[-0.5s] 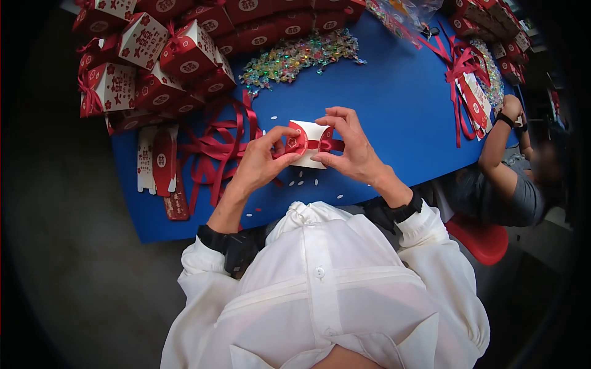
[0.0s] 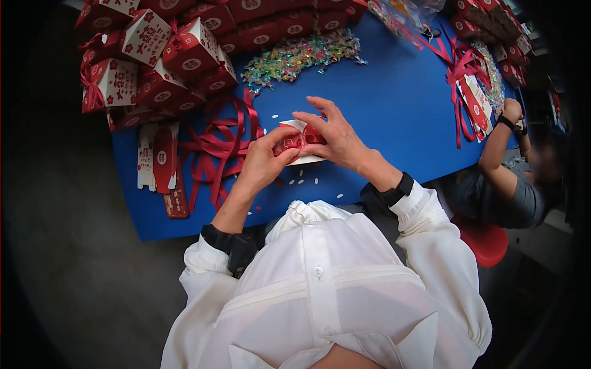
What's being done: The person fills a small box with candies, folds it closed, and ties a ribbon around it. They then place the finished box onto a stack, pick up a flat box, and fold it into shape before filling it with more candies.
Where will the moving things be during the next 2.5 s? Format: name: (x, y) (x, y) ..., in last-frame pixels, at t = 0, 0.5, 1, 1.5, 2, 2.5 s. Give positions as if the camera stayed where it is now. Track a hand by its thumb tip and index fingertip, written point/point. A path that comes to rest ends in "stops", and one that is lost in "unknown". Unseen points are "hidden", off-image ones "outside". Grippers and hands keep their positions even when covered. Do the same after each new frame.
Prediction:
red satin ribbon: (305, 139) (299, 142) (283, 154) (324, 133) (312, 121) (300, 141)
left hand: (298, 152)/(297, 131) (285, 149)/(275, 152) (286, 143)/(290, 152) (306, 146)/(315, 127) (307, 148)/(306, 140) (299, 144)/(305, 138)
right hand: (304, 150)/(300, 117) (306, 152)/(298, 134) (307, 151)/(299, 132) (312, 139)/(309, 115) (327, 89)/(311, 94) (317, 137)/(298, 119)

